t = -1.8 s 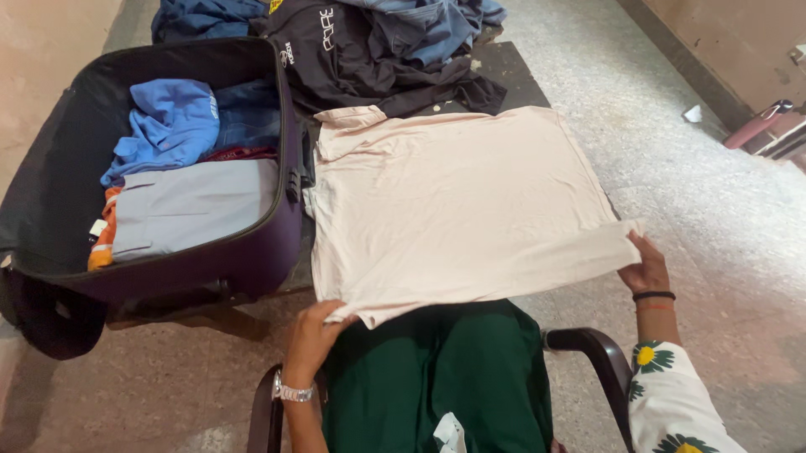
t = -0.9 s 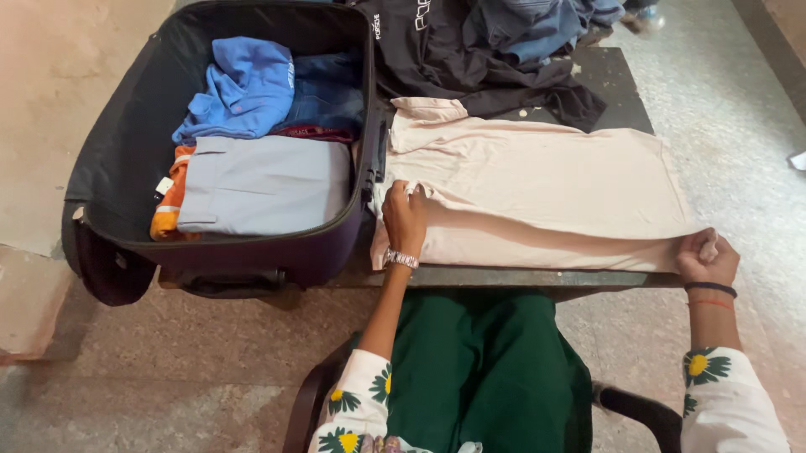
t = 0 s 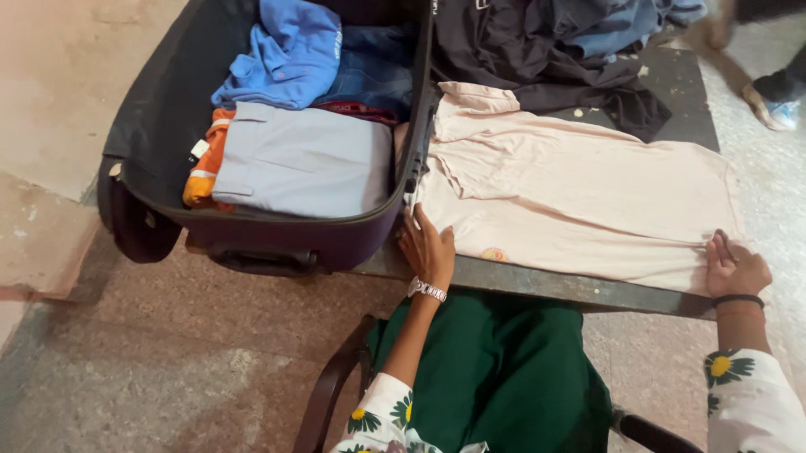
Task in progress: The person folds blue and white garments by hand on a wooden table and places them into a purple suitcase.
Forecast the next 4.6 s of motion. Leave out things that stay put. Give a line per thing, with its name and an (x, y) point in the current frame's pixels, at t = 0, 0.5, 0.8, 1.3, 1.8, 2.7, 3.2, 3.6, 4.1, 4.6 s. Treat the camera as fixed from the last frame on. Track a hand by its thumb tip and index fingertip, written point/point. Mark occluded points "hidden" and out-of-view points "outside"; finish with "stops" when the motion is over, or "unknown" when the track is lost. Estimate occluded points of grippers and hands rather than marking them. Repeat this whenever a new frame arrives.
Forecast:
cream white T-shirt: (573, 201) (575, 204) (577, 206) (589, 205) (580, 210) (575, 214) stops
left hand: (451, 228)/(417, 202) (431, 243)/(406, 235) (435, 254)/(414, 234) (488, 223)/(477, 197) (477, 217)/(469, 197) (472, 218)/(457, 188) (473, 217)/(457, 188) (472, 216)/(456, 187) (473, 197)/(468, 173) (494, 211)/(492, 184)
right hand: (734, 237)/(736, 231) (719, 244)/(779, 235) (751, 249)/outside (703, 272)/(714, 253) (685, 260)/(692, 250) (705, 254)/(712, 237) (711, 229)/(711, 228) (705, 242)/(723, 239) (690, 263)/(706, 241) (684, 263)/(702, 240)

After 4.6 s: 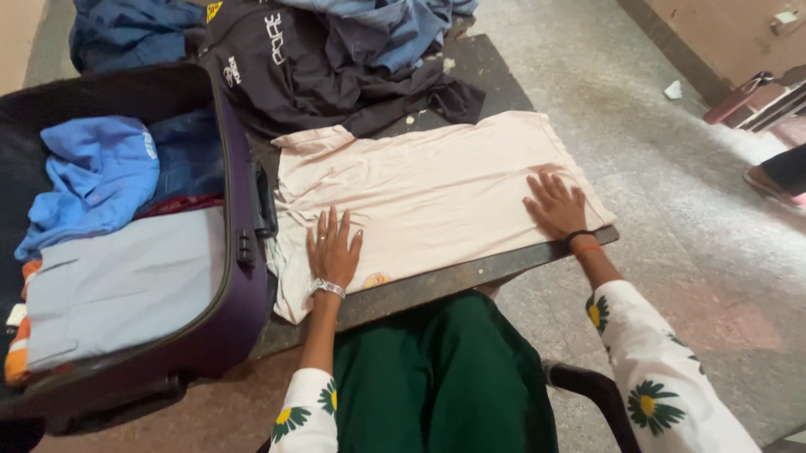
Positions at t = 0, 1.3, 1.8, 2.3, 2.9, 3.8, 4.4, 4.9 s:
cream white T-shirt: (426, 204) (433, 227) (443, 226) (448, 221) (459, 253) (449, 236) (441, 228) (442, 228)
left hand: (357, 234)/(343, 211) (326, 173)/(310, 151) (309, 156)/(295, 141) (296, 156)/(295, 151) (334, 265)/(335, 256) (329, 224)/(309, 208) (311, 210)/(309, 207) (343, 225)/(327, 192)
right hand: (528, 203)/(533, 177) (544, 159)/(541, 141) (522, 147)/(517, 114) (546, 145)/(550, 141) (573, 170)/(573, 161) (537, 180)/(539, 162) (536, 175)/(542, 156) (553, 170)/(576, 154)

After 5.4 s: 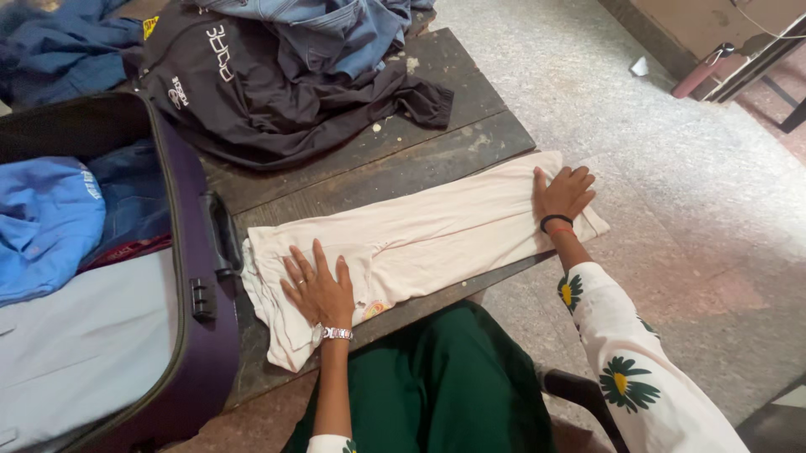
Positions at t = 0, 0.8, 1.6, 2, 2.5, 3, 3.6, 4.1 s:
cream white T-shirt: (422, 243) (408, 245) (397, 242) (388, 236) (386, 248) (364, 257) stops
right hand: (537, 170)/(562, 177) (519, 172)/(552, 168) (536, 178)/(541, 170) (517, 175)/(507, 162) (475, 168)/(470, 162) (396, 226)/(390, 206) (376, 227)/(372, 216) (372, 231)/(358, 214)

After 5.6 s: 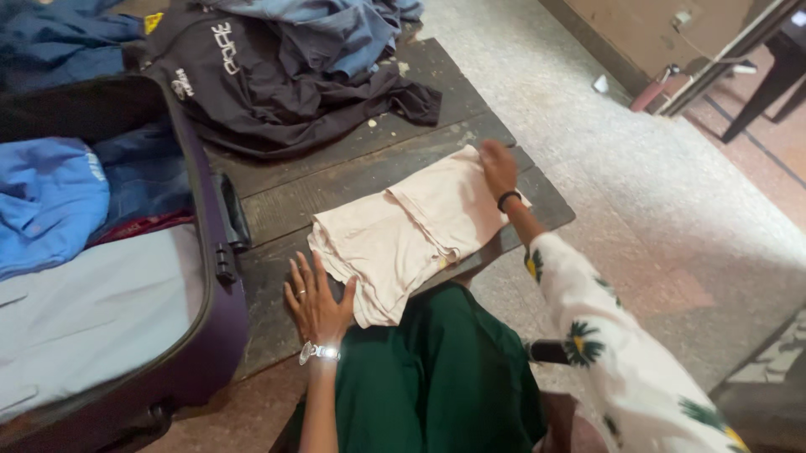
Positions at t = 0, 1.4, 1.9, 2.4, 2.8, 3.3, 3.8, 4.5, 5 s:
cream white T-shirt: (409, 229) (405, 234) (381, 248) (385, 245) (386, 243) (385, 249) (385, 279) (385, 254) (377, 227)
left hand: (356, 280)/(318, 251) (342, 268)/(330, 243) (335, 266)/(322, 243) (335, 267)/(324, 244) (336, 265)/(325, 242) (324, 275)/(335, 239) (357, 330)/(346, 286) (334, 263)/(336, 254) (320, 209)/(295, 196)
right hand: (480, 160)/(483, 149) (457, 150)/(449, 148) (388, 205)/(380, 201) (351, 266)/(343, 245) (378, 334)/(366, 263) (398, 311)/(369, 285) (417, 297)/(402, 289) (422, 221)/(412, 210) (406, 176)/(407, 169)

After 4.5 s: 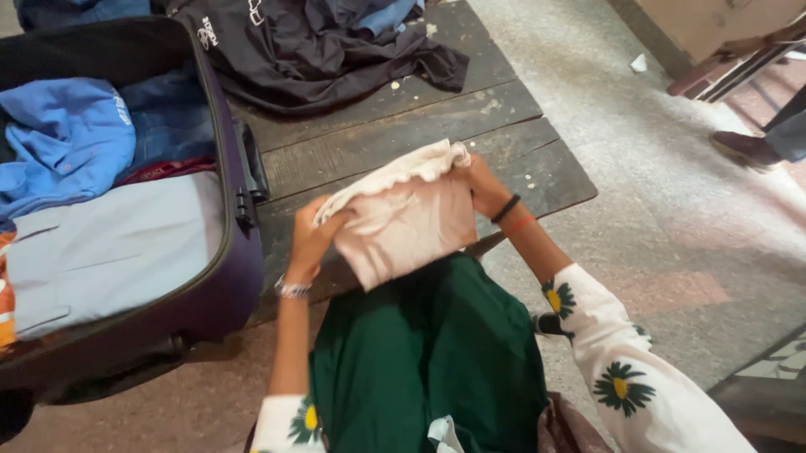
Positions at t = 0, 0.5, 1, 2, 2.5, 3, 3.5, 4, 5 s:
cream white T-shirt: (403, 214) (394, 189) (386, 176) (397, 183) stops
left hand: (351, 218)/(354, 210) (339, 166)/(315, 151) (379, 180)/(361, 169) (382, 230)/(364, 228) (376, 226)/(362, 232) (372, 226)/(361, 233) (348, 224)/(343, 233) (345, 226)/(342, 235) (397, 232)/(386, 216)
right hand: (442, 184)/(433, 172) (428, 140)/(429, 133) (397, 168)/(402, 151) (462, 203)/(466, 200) (464, 206)/(469, 204) (467, 201)/(469, 201) (476, 192)/(474, 192) (476, 192)/(478, 192) (404, 198)/(404, 176)

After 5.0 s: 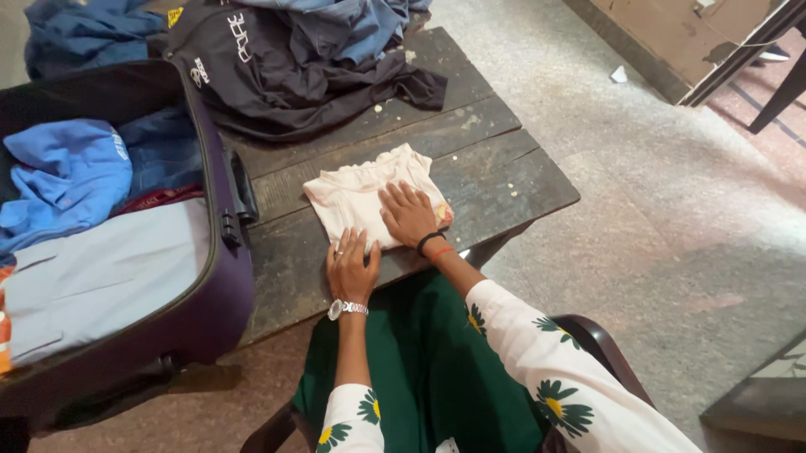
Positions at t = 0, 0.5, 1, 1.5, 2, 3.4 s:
cream white T-shirt: (377, 199) (376, 214) (377, 215) (380, 218) (384, 223) (73, 120)
left hand: (376, 245)/(365, 230) (340, 235)/(314, 233) (353, 236)/(329, 240) (354, 237)/(340, 247) (351, 234)/(339, 244) (105, 140)/(105, 146)
right hand: (384, 213)/(383, 192) (386, 230)/(383, 207) (413, 209)/(444, 180) (408, 217)/(439, 210) (414, 225)/(434, 221) (102, 77)/(27, 57)

